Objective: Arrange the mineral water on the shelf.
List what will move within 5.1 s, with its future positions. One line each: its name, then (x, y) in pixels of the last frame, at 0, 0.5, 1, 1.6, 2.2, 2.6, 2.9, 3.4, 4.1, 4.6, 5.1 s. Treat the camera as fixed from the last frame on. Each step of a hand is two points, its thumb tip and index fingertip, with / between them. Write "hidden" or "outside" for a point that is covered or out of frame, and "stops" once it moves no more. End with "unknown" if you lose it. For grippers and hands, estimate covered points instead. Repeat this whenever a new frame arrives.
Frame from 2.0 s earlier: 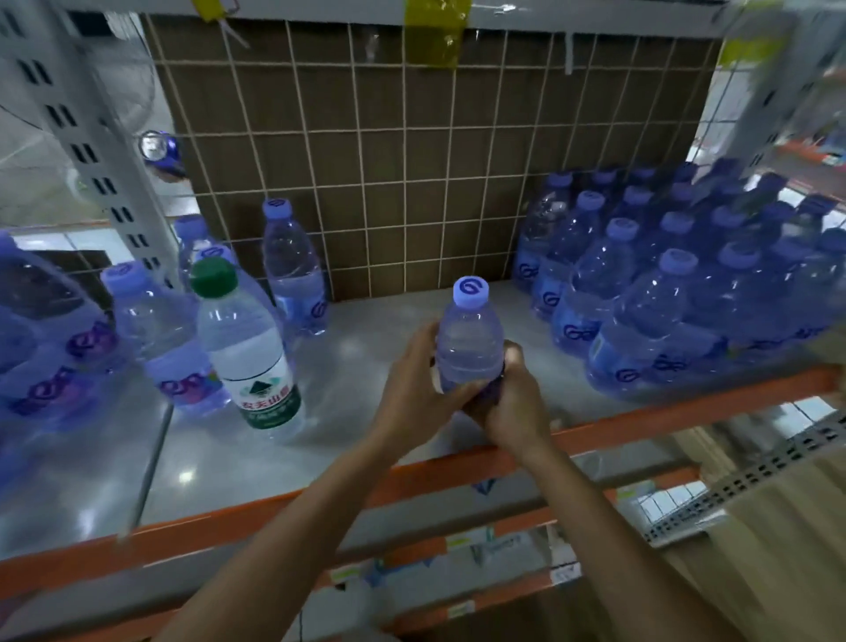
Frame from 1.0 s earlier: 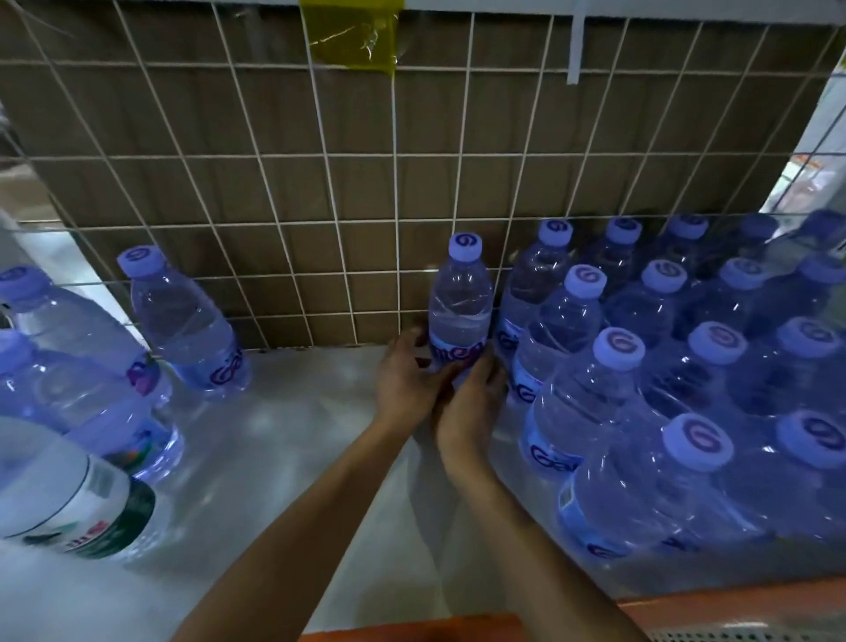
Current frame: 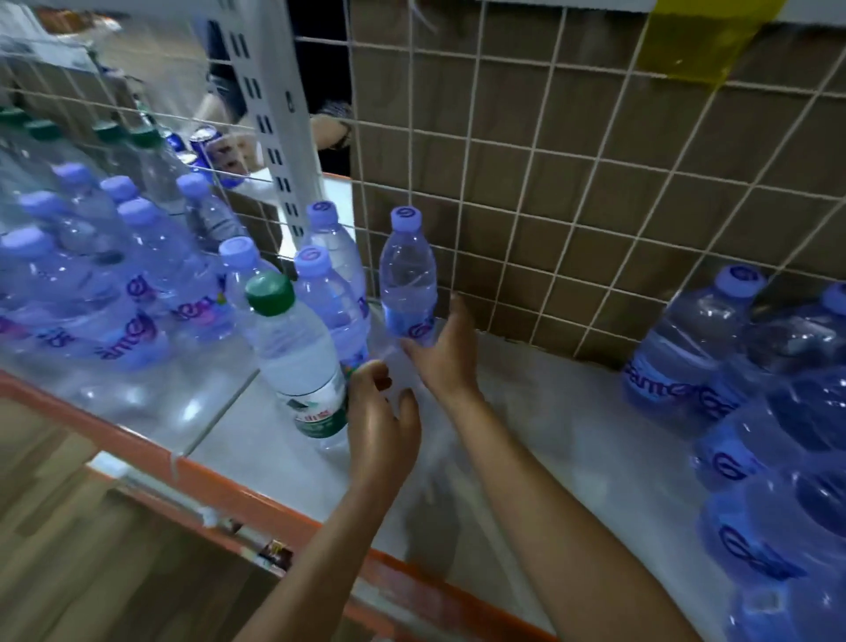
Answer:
purple-capped water bottle: (407, 278) (459, 313) (657, 378) (714, 399) (697, 402) stops
purple-capped water bottle: (333, 312) (333, 312) (333, 312) (333, 312) (333, 312) (333, 312) (331, 330) (529, 387) (725, 482) (711, 493) (711, 493)
purple-capped water bottle: (338, 258) (338, 258) (338, 258) (338, 258) (338, 258) (338, 258) (338, 258) (338, 258) (338, 258) (338, 258) (330, 279)
green-capped water bottle: (300, 364) (300, 364) (300, 364) (300, 364) (300, 364) (244, 345) (244, 357) stops
left hand: (406, 388)/(390, 366) (436, 386)/(422, 354) (627, 435)/(618, 380) (653, 450)/(641, 397) (336, 401)/(261, 385) (288, 382)/(243, 368) (281, 388)/(205, 361) (513, 458)/(501, 387) (676, 547)/(656, 453) (484, 384)/(461, 334) (368, 367)/(313, 325)
right hand: (396, 342)/(440, 305) (430, 373)/(468, 340) (611, 460)/(675, 414) (629, 487)/(645, 450) (340, 356)/(345, 298) (289, 303)/(321, 237) (309, 281)/(335, 255) (546, 346)/(510, 336) (817, 433)/(739, 425) (472, 336)/(464, 292) (304, 243)/(310, 208)

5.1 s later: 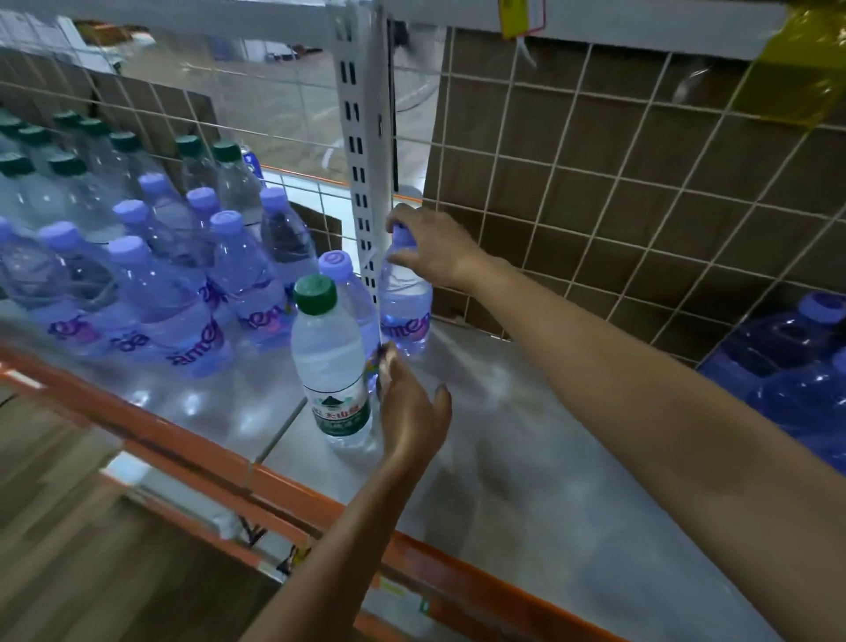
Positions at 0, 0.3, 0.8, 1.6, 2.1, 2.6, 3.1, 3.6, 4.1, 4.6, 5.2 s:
purple-capped water bottle: (404, 294) (440, 317) (697, 512) outside outside outside outside outside outside outside hidden
purple-capped water bottle: (353, 307) (353, 307) (353, 307) (353, 307) (353, 307) (363, 312) (500, 322) (636, 347) (690, 348) (692, 332) (692, 332)
green-capped water bottle: (330, 364) (330, 364) (330, 364) (330, 364) (330, 364) (338, 367) (332, 364) (332, 364) (332, 364) (332, 364) (271, 350)
left hand: (438, 381)/(384, 338) (449, 394)/(399, 341) (643, 574)/(631, 475) outside/(754, 544) (478, 362)/(479, 329) (330, 249)/(337, 235) (489, 273)/(501, 269) (618, 395)/(593, 360) (669, 398)/(635, 359) (548, 394)/(544, 376) (252, 423)/(243, 397)
right hand: (384, 259)/(388, 226) (448, 281)/(448, 267) (679, 445)/(681, 431) outside (485, 344)/(471, 307) (346, 266)/(334, 256) (487, 284)/(486, 282) (655, 305)/(637, 297) (729, 299)/(697, 298) (502, 344)/(479, 309) (251, 407)/(272, 355)

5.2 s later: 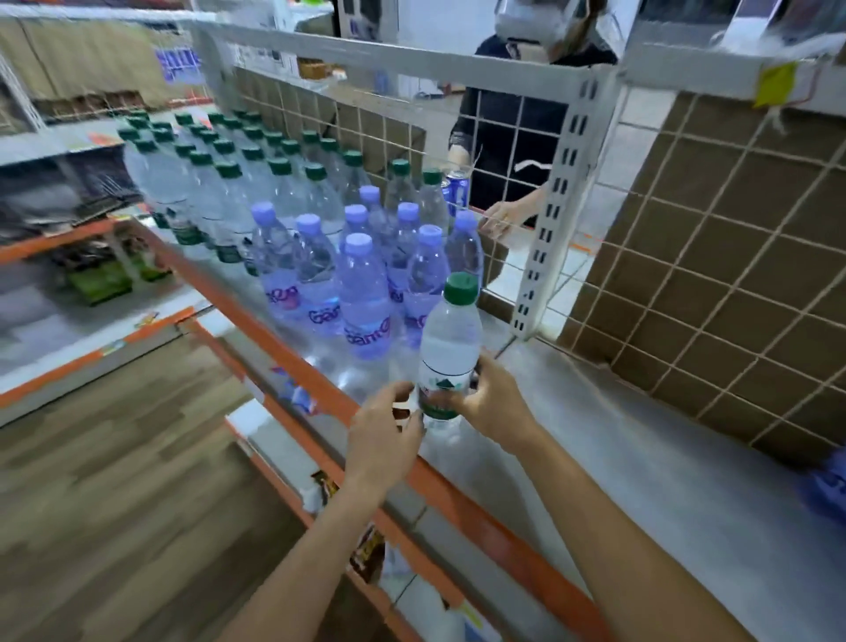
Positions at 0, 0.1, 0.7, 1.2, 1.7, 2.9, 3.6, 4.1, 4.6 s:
green-capped water bottle: (449, 351) (421, 335) (370, 312) (366, 319) stops
purple-capped water bottle: (426, 285) (426, 285) (426, 285) (480, 309) (729, 407) outside stops
purple-capped water bottle: (464, 252) (464, 252) (464, 252) (464, 252) (464, 252) (464, 252) (459, 264) (584, 344) outside
left hand: (419, 410)/(413, 386) (389, 393)/(382, 370) (389, 345)/(345, 299) (451, 356)/(458, 326) (691, 470)/(679, 419) (633, 387)/(649, 396) (456, 345)/(430, 312) (564, 416)/(563, 367) outside/(794, 536)
right hand: (425, 396)/(444, 356) (395, 377)/(421, 342) (413, 301)/(452, 280) (458, 329)/(491, 305) (690, 424)/(740, 398) (627, 406)/(605, 390) (439, 268)/(475, 258) (556, 341)/(594, 329) outside

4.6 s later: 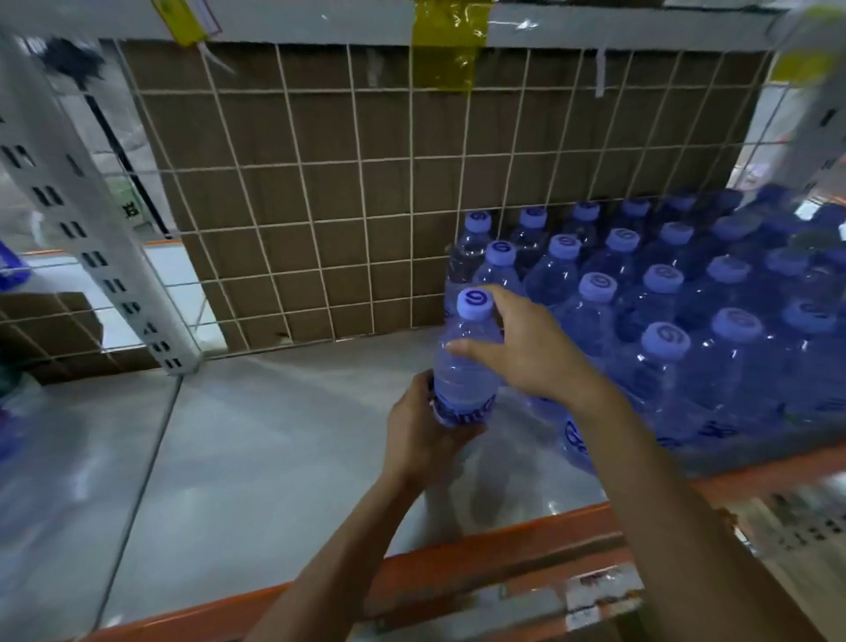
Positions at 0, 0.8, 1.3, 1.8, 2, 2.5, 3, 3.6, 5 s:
purple-capped water bottle: (467, 360) (502, 375) hidden hidden hidden (513, 325) stops
purple-capped water bottle: outside outside outside outside outside (287, 378) (497, 413) (552, 405) hidden
left hand: (490, 427)/(447, 378) (508, 422)/(463, 358) (129, 454)/(65, 429) (64, 444)/outside (79, 451)/outside (321, 431)/(287, 387) (507, 483)/(480, 412) (572, 475)/(517, 405) outside
right hand: (441, 346)/(457, 309) (441, 307)/(431, 277) (74, 425)/(56, 376) outside outside (227, 335)/(213, 330) (490, 385)/(476, 372) (555, 373)/(530, 338) outside

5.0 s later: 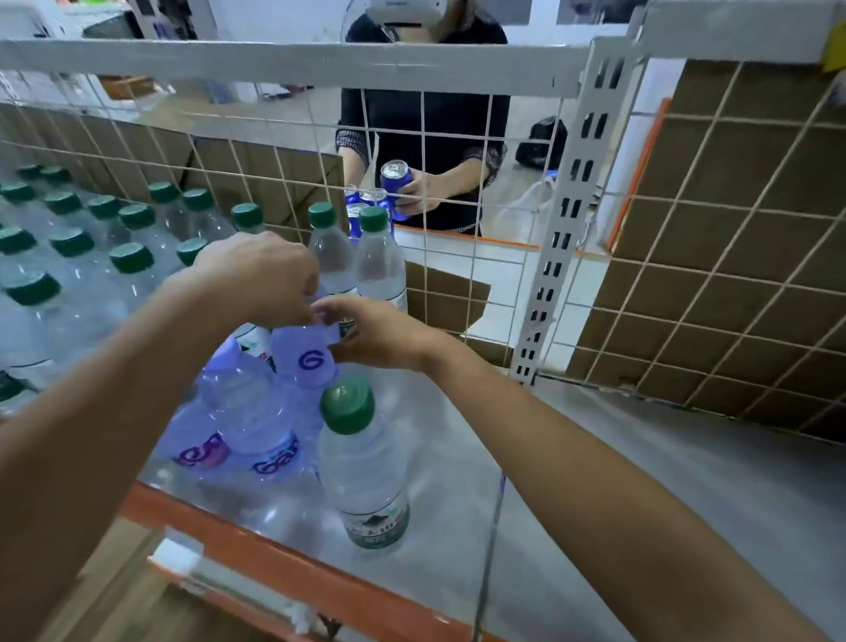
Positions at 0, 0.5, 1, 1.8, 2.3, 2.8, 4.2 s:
purple-capped water bottle: hidden (393, 338) (720, 387) outside outside stops
purple-capped water bottle: (307, 377) (307, 377) hidden hidden hidden hidden (749, 433)
left hand: (323, 324)/(306, 303) (400, 301)/(411, 279) (739, 331)/(728, 310) outside outside (489, 316)/(486, 274) (678, 434)/(660, 379)
right hand: (323, 355)/(316, 313) (393, 352)/(388, 299) (638, 442)/(659, 403) (811, 466)/outside (777, 470)/(795, 450) (467, 442)/(464, 400) (701, 459)/(686, 385)

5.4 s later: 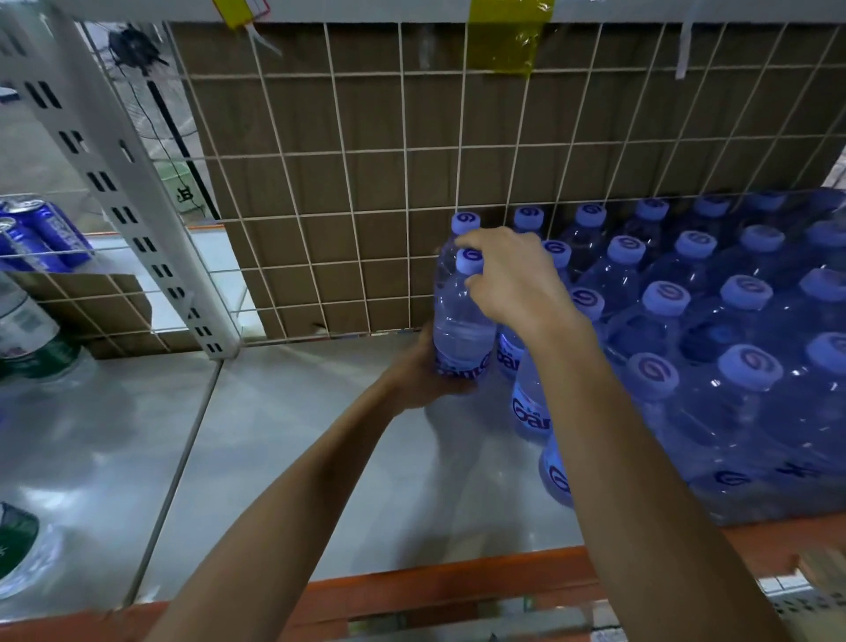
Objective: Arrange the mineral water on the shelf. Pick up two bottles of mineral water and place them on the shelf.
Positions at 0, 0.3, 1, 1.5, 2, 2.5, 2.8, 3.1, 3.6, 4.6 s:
purple-capped water bottle: (464, 318) (472, 321) (478, 275) stops
purple-capped water bottle: hidden hidden hidden hidden outside outside outside outside outside (351, 333)
purple-capped water bottle: hidden hidden hidden outside outside outside outside outside (109, 369) (432, 374)
left hand: (479, 394)/(461, 329) (489, 390)/(459, 317) (384, 341)/(360, 306) outside outside outside outside outside (39, 416)/outside (421, 437)/(395, 415)
right hand: (480, 268)/(457, 231) (499, 269)/(474, 239) (388, 290)/(369, 242) outside outside outside outside outside (97, 421)/(132, 367) (428, 445)/(443, 382)

